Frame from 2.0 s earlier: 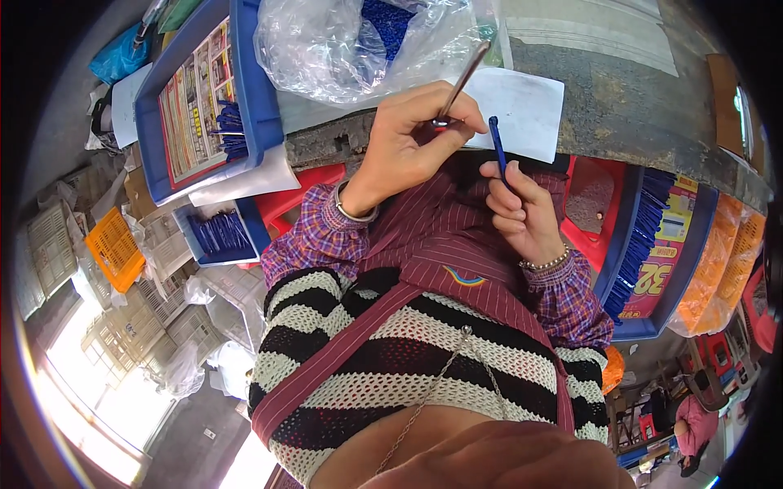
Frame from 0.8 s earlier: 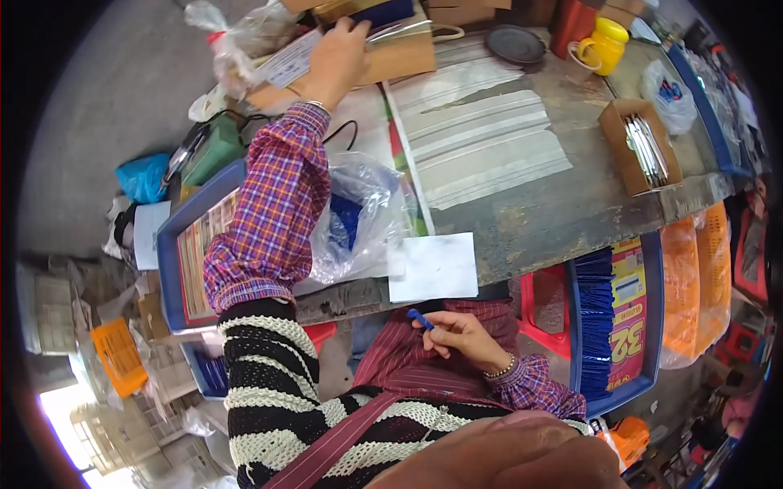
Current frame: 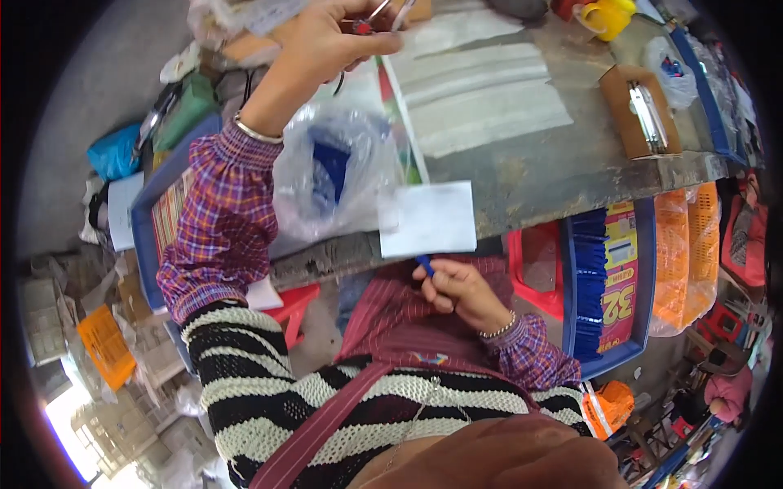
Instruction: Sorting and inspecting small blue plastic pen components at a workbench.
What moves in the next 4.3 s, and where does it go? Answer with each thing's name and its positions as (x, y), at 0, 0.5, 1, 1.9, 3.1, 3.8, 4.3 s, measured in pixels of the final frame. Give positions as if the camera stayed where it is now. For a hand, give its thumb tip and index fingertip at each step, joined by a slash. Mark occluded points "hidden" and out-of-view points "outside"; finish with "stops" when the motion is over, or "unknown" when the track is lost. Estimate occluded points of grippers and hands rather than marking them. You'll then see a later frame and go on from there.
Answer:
blue plastic pen component with curved tip: (428, 269) (458, 269) (459, 282) (455, 255) (460, 263) (453, 264) (437, 258)
red-handled screwdriver: (377, 12) (428, 234) (439, 252) (468, 300) (447, 273) (430, 237) (359, 103)
slim silver metal tool: (401, 15) (412, 245) (418, 266) (448, 311) (422, 287) (408, 253) (372, 115)
left hand: (393, 41)/(388, 28) (435, 269)/(433, 257) (439, 272)/(438, 262) (444, 290)/(454, 278) (442, 283)/(441, 271) (434, 265)/(433, 255) (368, 125)/(368, 108)
right hand: (434, 277)/(416, 277) (466, 265)/(445, 257) (465, 270)/(445, 257) (460, 268)/(445, 260) (466, 262)/(448, 262) (459, 263)/(444, 268) (443, 267)/(427, 259)

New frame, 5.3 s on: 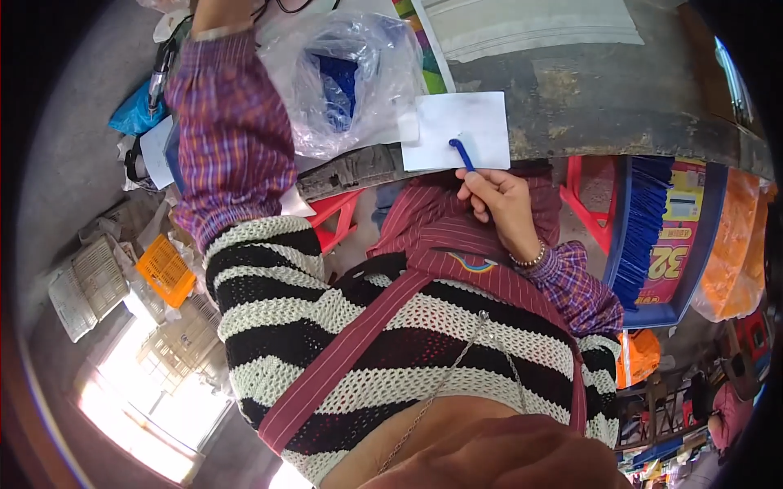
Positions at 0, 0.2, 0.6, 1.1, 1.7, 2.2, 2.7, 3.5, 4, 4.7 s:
red-handled screwdriver: (342, 54) (340, 62) (394, 142) (400, 115) (422, 137) (350, 215) (415, 176) (397, 115) (426, 123) (435, 126)
right hand: (470, 180)/(457, 178) (461, 179)/(452, 185) (465, 172)/(456, 174) (461, 176)/(454, 181) (468, 179)/(459, 181) (466, 175)/(461, 180) (466, 175)/(458, 181) (468, 182)/(455, 182) (477, 180)/(475, 158) (475, 179)/(478, 158)

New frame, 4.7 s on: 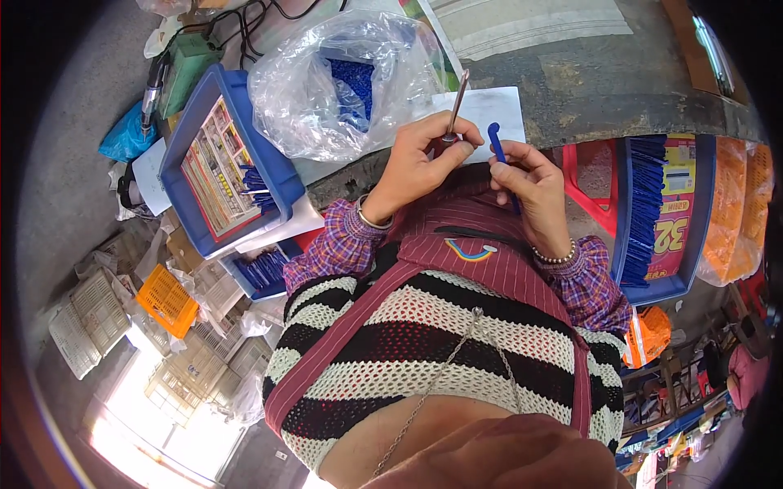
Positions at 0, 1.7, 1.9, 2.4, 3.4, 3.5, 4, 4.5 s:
red-handled screwdriver: (453, 120) (455, 117) (413, 93) outside (389, 5) (399, 11) (458, 165) (471, 141)
slim silver metal tool: hidden hidden hidden hidden outside (449, 22) (472, 164) (467, 146)
left hand: (464, 147)/(473, 140) (463, 146)/(472, 142) (429, 125)/(439, 117) outside outside (454, 6)/(459, 21) (451, 176)/(459, 160) (463, 153)/(473, 136)
right hand: (496, 169)/(495, 149) (518, 158)/(496, 142) (510, 163)/(491, 149) (510, 169)/(495, 155) (510, 162)/(489, 151) (510, 163)/(490, 152) (495, 173)/(482, 169) (497, 172)/(482, 172)

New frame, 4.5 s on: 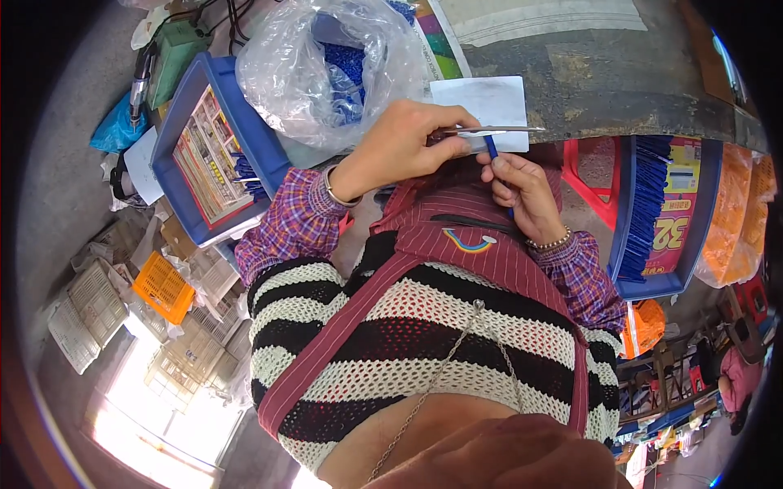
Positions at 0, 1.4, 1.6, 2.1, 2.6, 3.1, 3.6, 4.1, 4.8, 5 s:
blue plastic pen component with curved tip: (495, 159) (495, 158) (496, 158) (506, 162) (510, 165) (507, 159) (517, 153) (500, 172) (478, 149) (477, 155)
red-handled screwdriver: (471, 130) (448, 153) (448, 150) (450, 149) (440, 146) (437, 138) (447, 153) hidden (432, 99) (417, 108)
slim silver metal tool: (467, 134) (462, 155) (463, 156) (472, 160) (477, 165) (473, 162) (477, 163) hidden hidden hidden
left hand: (462, 142)/(473, 124) (451, 171)/(454, 154) (454, 171)/(457, 154) (456, 174)/(463, 157) (458, 177)/(467, 164) (456, 175)/(464, 164) (455, 178)/(459, 163) unknown
right hand: (498, 161)/(481, 161) (502, 161)/(482, 160) (502, 163)/(482, 159) (501, 171)/(492, 155) (509, 173)/(491, 165) (508, 168)/(492, 161) (518, 159)/(498, 157) (505, 181)/(494, 163) (474, 163)/(466, 163) (474, 164)/(466, 161)

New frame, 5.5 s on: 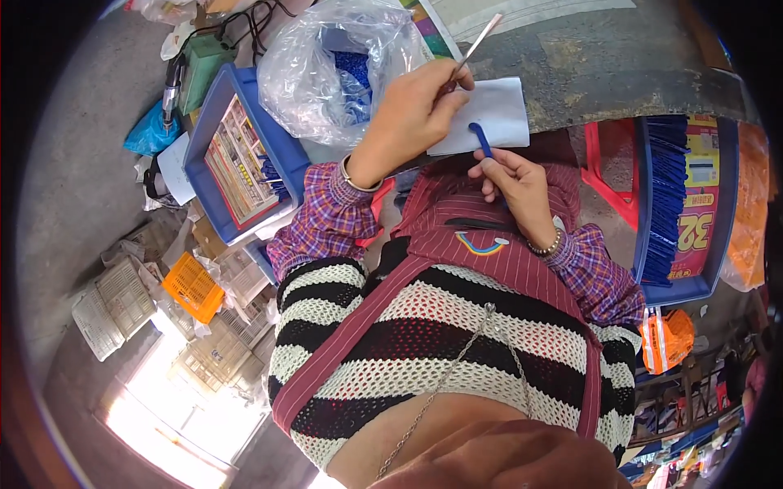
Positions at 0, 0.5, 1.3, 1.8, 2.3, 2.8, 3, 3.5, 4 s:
blue plastic pen component with curved tip: (487, 152) (479, 134) (483, 146) (484, 146) (484, 145) (488, 147) (490, 147) (494, 149) (496, 149)
red-handled screwdriver: (461, 65) (384, 256) (431, 129) (479, 159) (441, 116) (498, 158) (496, 136) (445, 130) (444, 131)
left hand: (460, 98)/(466, 85) (463, 188)/(469, 185) (472, 139)/(476, 131) (479, 158)/(491, 153) (471, 132)/(476, 123) (494, 157)/(503, 149) (499, 142)/(508, 136) (432, 155)/(435, 132) (433, 151)/(438, 133)
right hand: (485, 164)/(475, 155) (485, 158)/(477, 161) (482, 156)/(475, 156) (484, 157)/(477, 157) (484, 155)/(478, 157) (488, 157)/(480, 160) (488, 156)/(480, 158) (502, 152)/(482, 156) (506, 149)/(489, 157)

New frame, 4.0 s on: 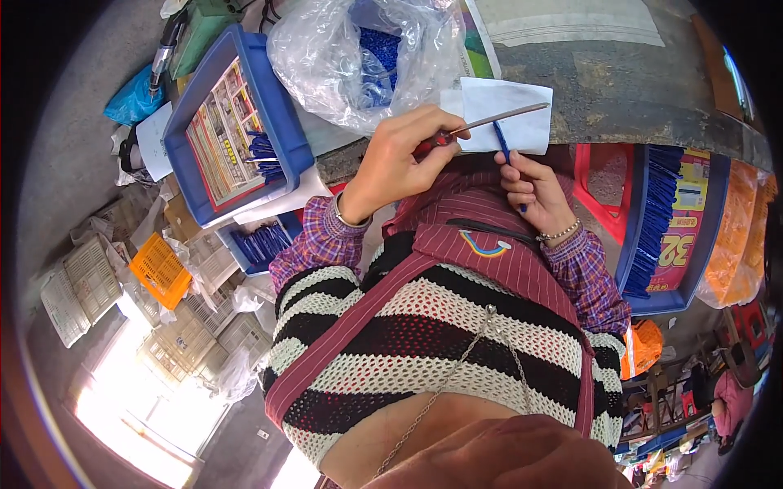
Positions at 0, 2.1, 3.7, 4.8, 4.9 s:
red-handled screwdriver: (467, 127) (427, 154) (429, 153) (441, 150) (441, 150)
left hand: (452, 146)/(461, 128) (411, 171)/(426, 149) (412, 170)/(428, 150) stops

